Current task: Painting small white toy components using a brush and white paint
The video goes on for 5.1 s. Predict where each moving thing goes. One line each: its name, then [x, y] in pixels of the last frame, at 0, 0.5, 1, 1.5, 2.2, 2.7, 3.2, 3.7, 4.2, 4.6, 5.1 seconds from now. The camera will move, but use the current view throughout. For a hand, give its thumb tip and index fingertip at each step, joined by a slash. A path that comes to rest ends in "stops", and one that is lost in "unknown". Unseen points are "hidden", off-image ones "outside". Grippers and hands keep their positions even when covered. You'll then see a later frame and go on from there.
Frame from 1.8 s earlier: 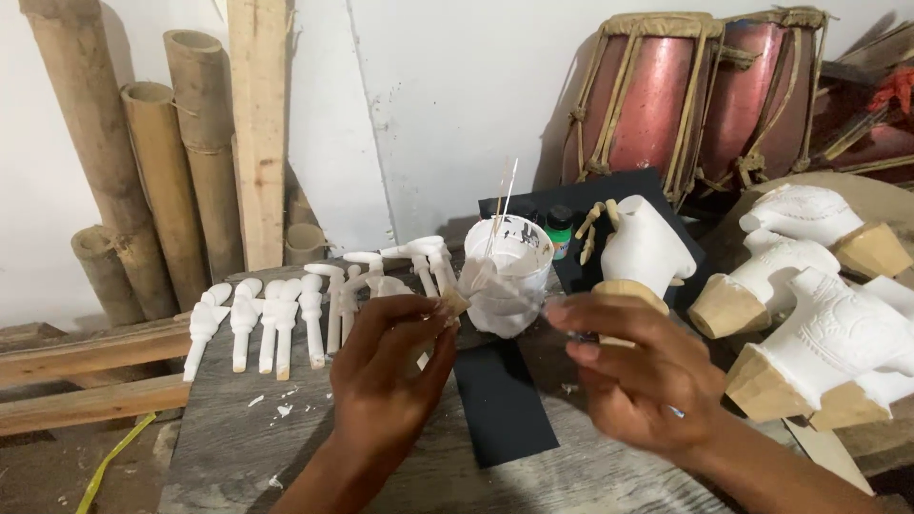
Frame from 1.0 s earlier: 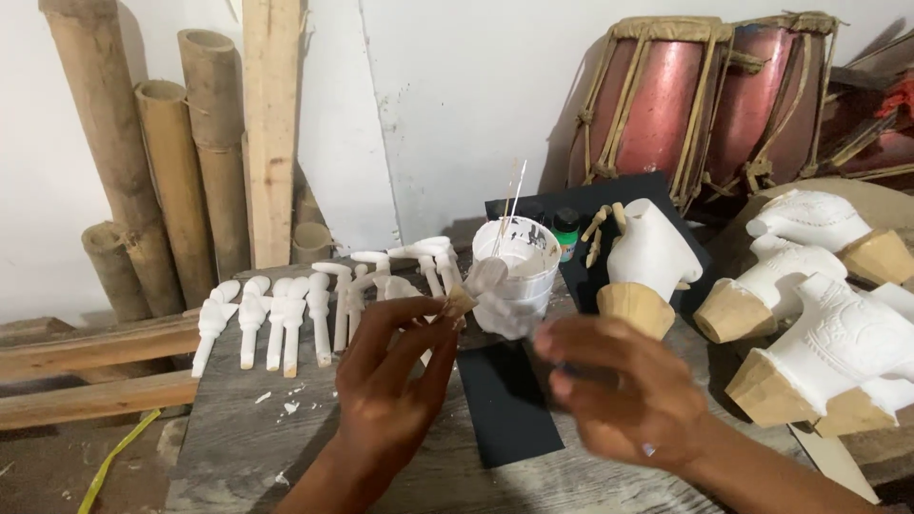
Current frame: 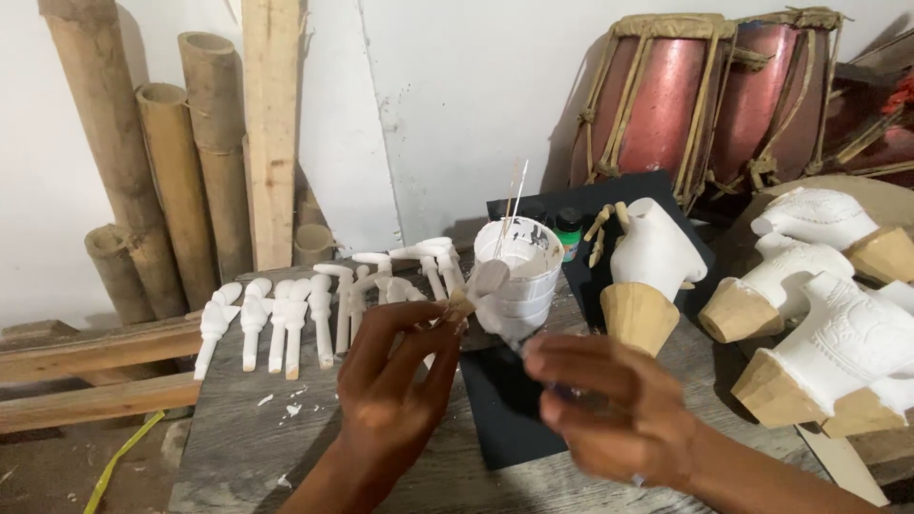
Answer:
thin blue-handled paintbrush: [546, 380] [585, 359] [558, 370] [579, 351] [562, 369] [580, 366] [544, 391] [575, 364] [568, 380] [570, 360] [574, 352]
left hand: [457, 328]/[453, 335] [453, 327]/[450, 329] [456, 325]/[447, 327] [460, 323]/[453, 316] [465, 330]/[454, 336] [462, 329]/[451, 342] [459, 326]/[449, 330] [453, 326]/[448, 326] [460, 324]/[444, 323] [456, 331]/[452, 337] [459, 331]/[449, 328]
right hand: [547, 397]/[551, 404] [595, 416]/[589, 391] [567, 415]/[570, 401] [602, 387]/[593, 372] [565, 379]/[637, 420] [577, 388]/[588, 404] [561, 418]/[550, 411] [582, 407]/[577, 390] [583, 415]/[582, 411] [595, 391]/[581, 378] [604, 381]/[595, 372]

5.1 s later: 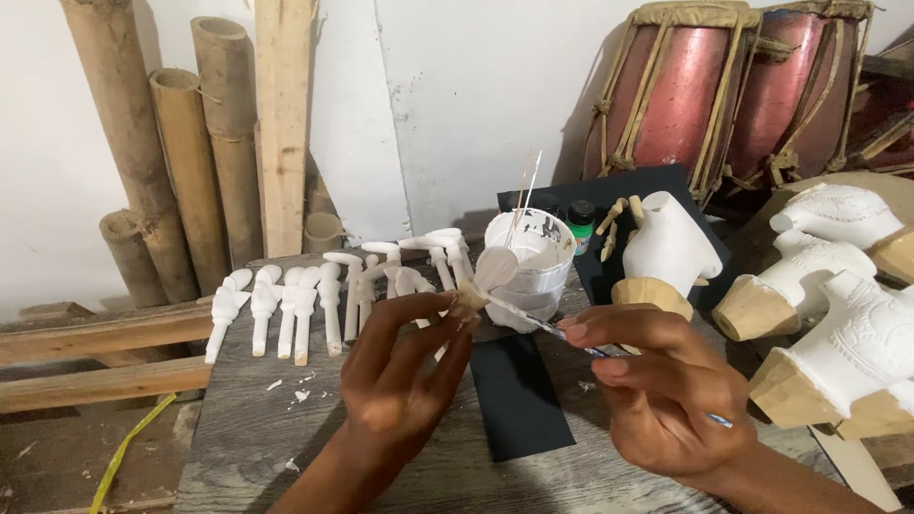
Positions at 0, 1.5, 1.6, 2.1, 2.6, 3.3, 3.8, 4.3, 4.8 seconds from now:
thin blue-handled paintbrush: [586, 347] [594, 350] [598, 343] [595, 365] [569, 376] [576, 369] [603, 354] [568, 378] [586, 369]
left hand: [468, 323]/[458, 320] [450, 301]/[468, 296] [448, 301]/[467, 295] [451, 301]/[469, 300] [448, 303]/[459, 301] [447, 302]/[462, 295] [449, 307]/[454, 301] [454, 309]/[454, 302] [460, 316]/[456, 305]
right hand: [616, 377]/[607, 367] [623, 380]/[617, 365] [620, 381]/[611, 360] [593, 413]/[601, 396] [588, 413]/[581, 401] [593, 401]/[583, 392] [622, 401]/[611, 381] [580, 429]/[585, 409] [607, 413]/[606, 400]

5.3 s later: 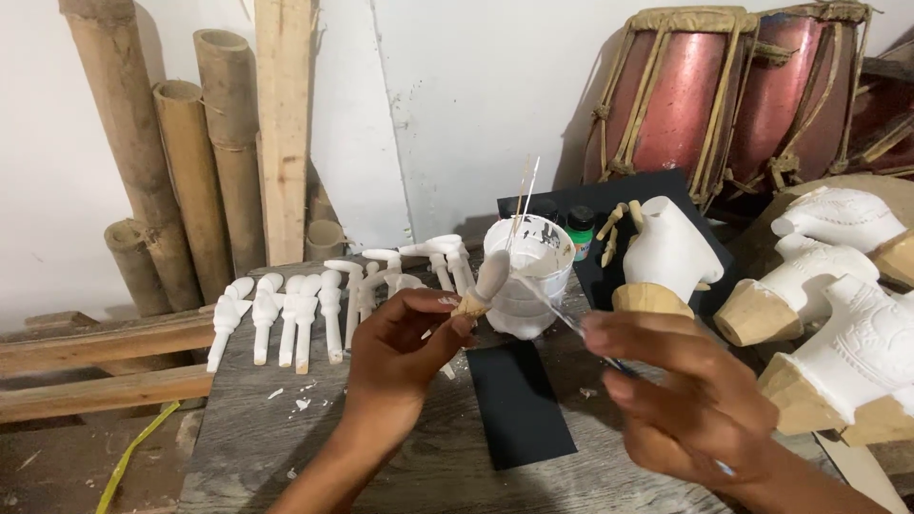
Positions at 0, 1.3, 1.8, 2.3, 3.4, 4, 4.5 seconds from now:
thin blue-handled paintbrush: [604, 356] [575, 373] [586, 359] [616, 340] [586, 369] [609, 337] [596, 358]
left hand: [465, 321]/[453, 316] [478, 334]/[453, 324] [477, 333]/[451, 332] [475, 329]/[459, 333] [473, 331]/[468, 337] stops
right hand: [627, 399]/[616, 378] [587, 408]/[574, 399] [597, 377]/[590, 373] [648, 382]/[635, 350] [606, 400]/[588, 384] [632, 359]/[626, 353] [620, 378]/[595, 373]

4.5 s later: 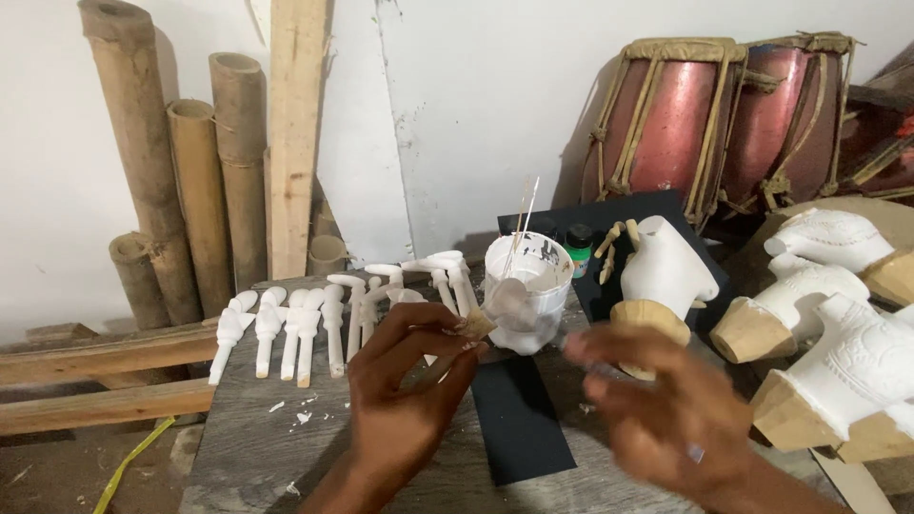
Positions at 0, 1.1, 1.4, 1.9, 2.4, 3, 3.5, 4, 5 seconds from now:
thin blue-handled paintbrush: [594, 368] [593, 359] [586, 372] [617, 330] [591, 376] [629, 345] [619, 365] [581, 384] [566, 386]
left hand: [475, 342]/[470, 352] [470, 343]/[466, 349] [473, 343]/[469, 348] [472, 338]/[465, 346] [473, 337]/[462, 346] [474, 342]/[450, 341] [474, 337]/[464, 321] [472, 337]/[460, 328] [472, 337]/[457, 331]
right hand: [618, 388]/[593, 383] [609, 388]/[585, 372] [600, 393]/[595, 390] [634, 353]/[639, 352] [621, 418]/[597, 394] [641, 365]/[635, 365] [650, 396]/[625, 379] [601, 422]/[592, 403] [578, 423]/[571, 411]

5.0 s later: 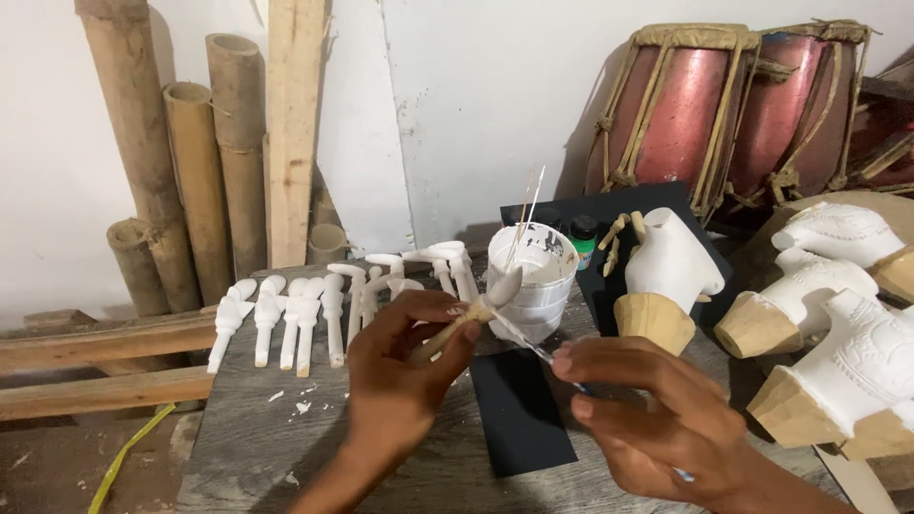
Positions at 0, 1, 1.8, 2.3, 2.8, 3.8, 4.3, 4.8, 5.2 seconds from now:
thin blue-handled paintbrush: [571, 380] [599, 380] [602, 382] [628, 359] [605, 381] [590, 405] [606, 392] [599, 391] [600, 404]
left hand: [474, 328]/[459, 321] [471, 327]/[462, 316] [471, 328]/[463, 315] [472, 328]/[469, 317] [462, 320]/[469, 324] [458, 316]/[471, 314] [459, 316]/[476, 318] stops
right hand: [583, 417]/[576, 405] [621, 407]/[610, 376] [616, 415]/[603, 406] [646, 372]/[640, 373] [605, 402]/[633, 361] [600, 454]/[592, 436] [633, 430]/[616, 420] [622, 434]/[609, 417] [617, 449]/[620, 434]

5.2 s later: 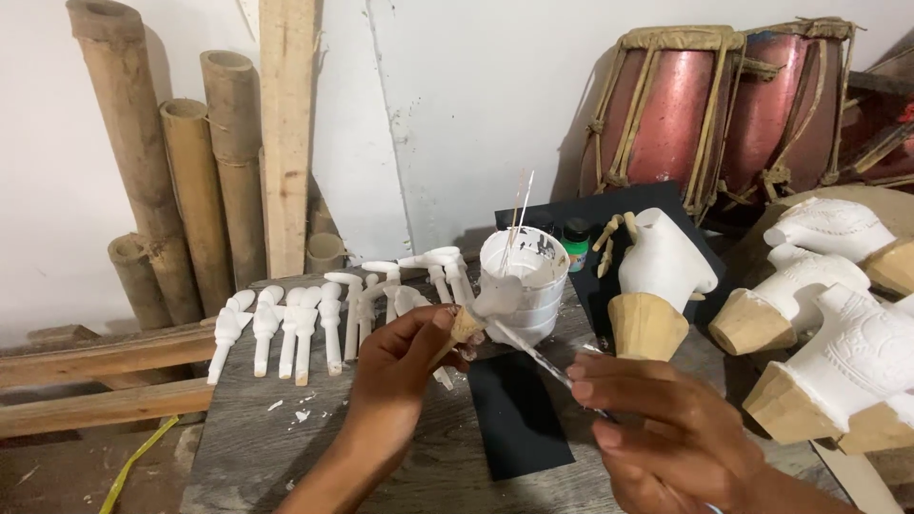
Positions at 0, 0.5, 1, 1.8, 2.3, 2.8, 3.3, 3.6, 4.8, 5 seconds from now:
thin blue-handled paintbrush: [588, 403] [620, 377] [604, 379] [581, 405] [590, 390] [600, 388] [607, 388] [603, 380] [587, 396] [585, 390]
left hand: [447, 318]/[476, 323] [449, 317]/[477, 327] [446, 321]/[450, 307] [477, 349]/[455, 324] [470, 339]/[467, 316] [454, 326]/[469, 311] [455, 325]/[490, 328] [459, 327]/[496, 340] [482, 352]/[453, 330] [483, 350]/[458, 331]
right hand: [607, 447]/[608, 431] [642, 413]/[625, 392] [620, 418]/[614, 400] [605, 449]/[593, 435] [629, 434]/[607, 412] [641, 425]/[618, 415] [644, 419]/[632, 410] [635, 418]/[626, 401] [617, 438]/[598, 415] [613, 425]/[597, 409]

